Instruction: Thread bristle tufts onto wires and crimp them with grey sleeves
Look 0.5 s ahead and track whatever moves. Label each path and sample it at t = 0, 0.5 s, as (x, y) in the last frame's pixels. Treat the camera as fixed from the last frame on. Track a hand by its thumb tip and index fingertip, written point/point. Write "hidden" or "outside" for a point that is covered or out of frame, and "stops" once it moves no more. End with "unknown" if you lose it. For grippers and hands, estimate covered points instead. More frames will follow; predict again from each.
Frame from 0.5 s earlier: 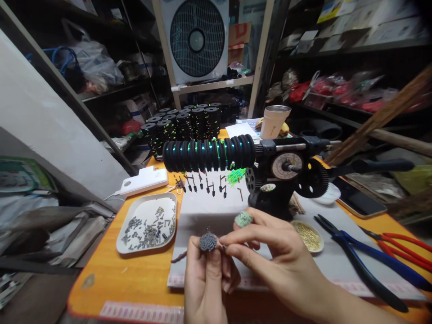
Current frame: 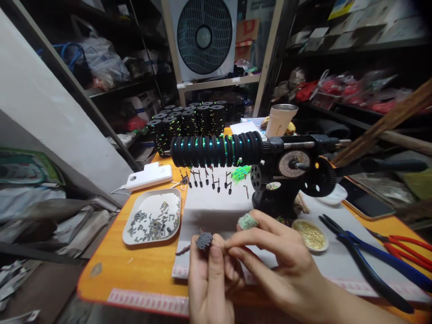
grey bristle tuft bundle: (204, 241) (193, 237)
left hand: (217, 244)/(222, 251) (205, 242)/(212, 260)

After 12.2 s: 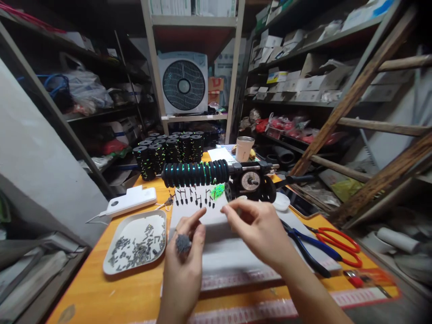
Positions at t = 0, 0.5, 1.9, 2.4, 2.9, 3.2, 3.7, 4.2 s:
grey bristle tuft bundle: (183, 244) (186, 273) (176, 268) (177, 265) (179, 264) (179, 262) (181, 283) (181, 295)
pale green bristle tuft bundle: hidden hidden (212, 232) (212, 234) (213, 226) (216, 220) (215, 227) (213, 228)
orange bristle tuft bundle: (189, 253) (189, 253) (189, 253) (189, 253) (189, 253) (190, 250) (200, 248) (198, 252)
left hand: (204, 222)/(206, 210) (213, 261)/(212, 284) (182, 268)/(190, 289) unknown
right hand: (224, 209)/(225, 223) (269, 295)/(256, 280) (211, 250)/(202, 262) (209, 255)/(202, 271) (210, 245)/(205, 253) (212, 237)/(207, 243) (208, 241)/(202, 246) (206, 245)/(203, 251)

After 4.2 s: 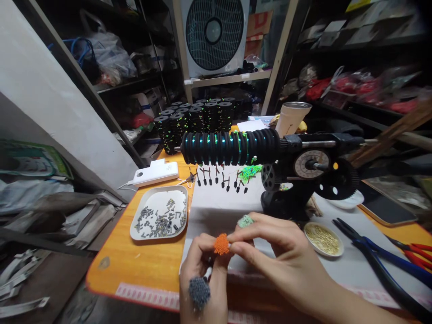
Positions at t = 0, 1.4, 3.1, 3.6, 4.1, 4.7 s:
grey bristle tuft bundle: (199, 292) hidden hidden hidden hidden (171, 228)
pale green bristle tuft bundle: (245, 221) (242, 226) (255, 228) (241, 246) (237, 228) (217, 223)
orange bristle tuft bundle: (221, 245) hidden hidden hidden hidden (190, 222)
right hand: (233, 241)/(229, 249) (235, 248)/(227, 259) (264, 252)/(258, 268) (247, 271)/(246, 290) (248, 255)/(254, 269) (221, 249)/(207, 238)

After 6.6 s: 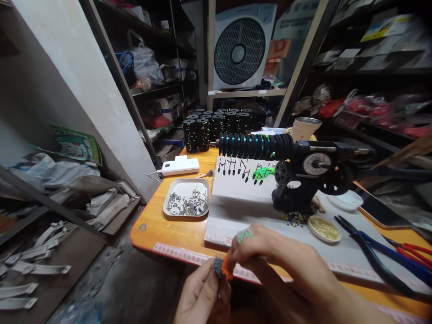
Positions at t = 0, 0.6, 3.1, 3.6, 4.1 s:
grey bristle tuft bundle: (218, 266) (226, 279) hidden hidden (212, 226)
pale green bristle tuft bundle: (244, 235) (243, 219) hidden hidden hidden
orange bristle tuft bundle: (227, 268) (237, 252) (194, 228) (200, 216) hidden
left hand: (217, 267)/(226, 286) (216, 279)/(211, 315) unknown
right hand: (252, 253)/(240, 260) (252, 242)/(242, 248) (206, 230)/(207, 234) (294, 176)/(288, 173) (282, 189)/(280, 203)

